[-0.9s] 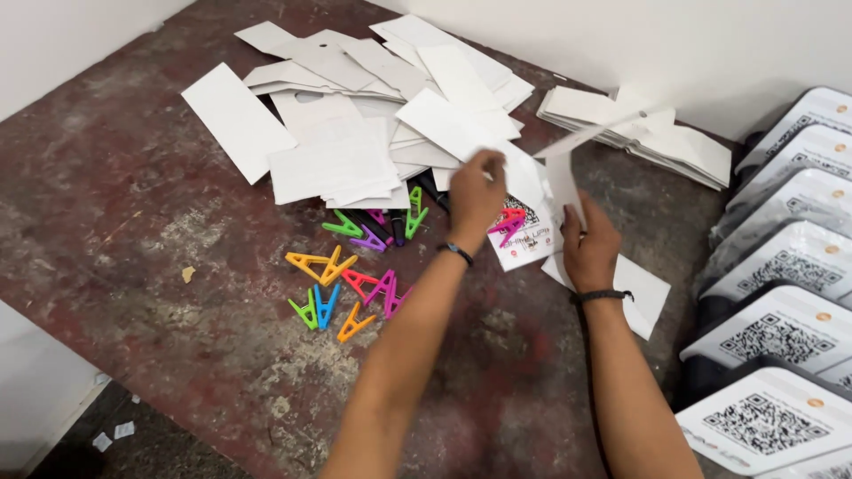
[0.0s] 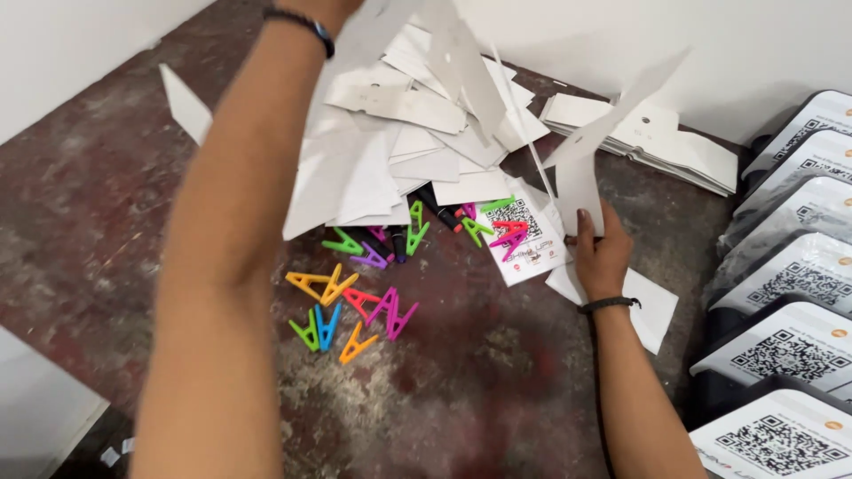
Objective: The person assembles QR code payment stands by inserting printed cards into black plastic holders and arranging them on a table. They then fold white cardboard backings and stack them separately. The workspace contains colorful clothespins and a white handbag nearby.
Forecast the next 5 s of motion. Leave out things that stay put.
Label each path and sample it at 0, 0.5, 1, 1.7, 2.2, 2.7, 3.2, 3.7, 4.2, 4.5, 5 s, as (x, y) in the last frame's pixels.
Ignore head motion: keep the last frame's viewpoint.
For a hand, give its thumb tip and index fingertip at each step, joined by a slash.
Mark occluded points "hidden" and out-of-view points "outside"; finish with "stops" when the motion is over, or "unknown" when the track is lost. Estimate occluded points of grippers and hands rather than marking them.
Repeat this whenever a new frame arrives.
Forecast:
white T-shaped cardboard backing: (586, 141) (587, 146) (594, 143) (608, 148) (606, 213) (619, 182) (635, 147) (551, 128) (517, 166) (527, 167) (569, 135)
white T-shaped cardboard backing: (462, 67) (461, 54) (461, 54) (493, 32) (651, 176) (674, 168) (563, 138) (577, 156) (591, 131) (572, 103) (522, 139)
white T-shaped cardboard backing: (530, 140) (456, 244) stops
white T-shaped cardboard backing: (339, 113) (380, 191) stops
left hand: (408, 32)/(397, 17) (473, 136)/(450, 114) (433, 127)/(424, 99) (460, 41)/(468, 15) (527, 172)/(528, 182) (577, 227)/(578, 220) (548, 195)/(549, 186) (562, 215)/(558, 181) (562, 224)/(561, 197) (559, 213)/(542, 194) (554, 205)/(543, 161)
right hand: (580, 210)/(589, 199) (587, 214)/(594, 204) (587, 211)/(595, 197) (596, 208)/(609, 189) (611, 215)/(633, 196) (588, 225)/(599, 217) (614, 213)/(629, 190) (593, 233)/(579, 206) (580, 215)/(650, 190) (596, 213)/(645, 206) (625, 211)/(657, 221)

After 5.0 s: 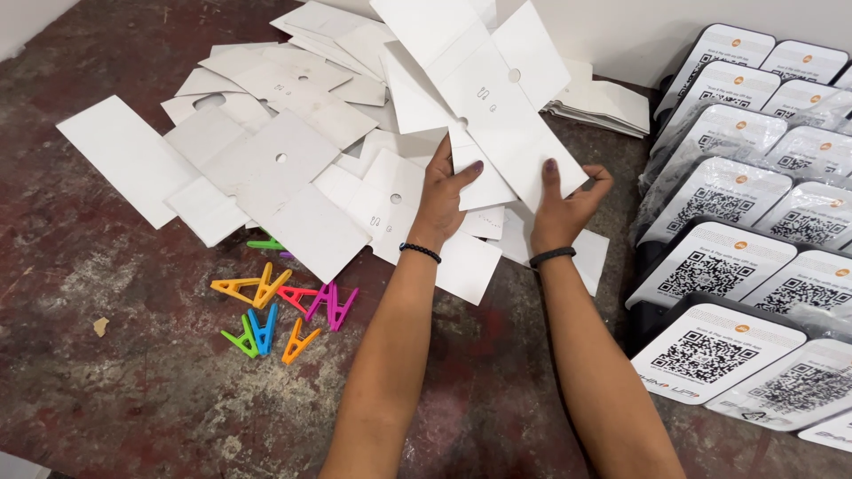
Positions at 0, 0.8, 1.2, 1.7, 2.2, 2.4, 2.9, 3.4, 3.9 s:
white T-shaped cardboard backing: (487, 96) (519, 77) (478, 96) (447, 109) (481, 142) (487, 143) (510, 145) (548, 150) (532, 186)
white T-shaped cardboard backing: (437, 104) (475, 92) (444, 106) (444, 94) (444, 82) (448, 79) (468, 91) (495, 99) (504, 104)
left hand: (483, 168)/(467, 125) (495, 172)/(479, 129) (494, 170)/(481, 131) (474, 155)/(460, 136) (481, 160)/(469, 139) (483, 159)/(472, 138) (493, 165)/(489, 147) (492, 169)/(495, 158) (432, 134)/(468, 135)
right hand: (550, 164)/(580, 169) (556, 163)/(578, 174) (549, 164)/(565, 159) (533, 172)/(572, 141) (587, 176)/(592, 160) (589, 168)/(588, 162) (597, 166)/(592, 169) (582, 169)/(576, 162) (575, 172)/(558, 176)

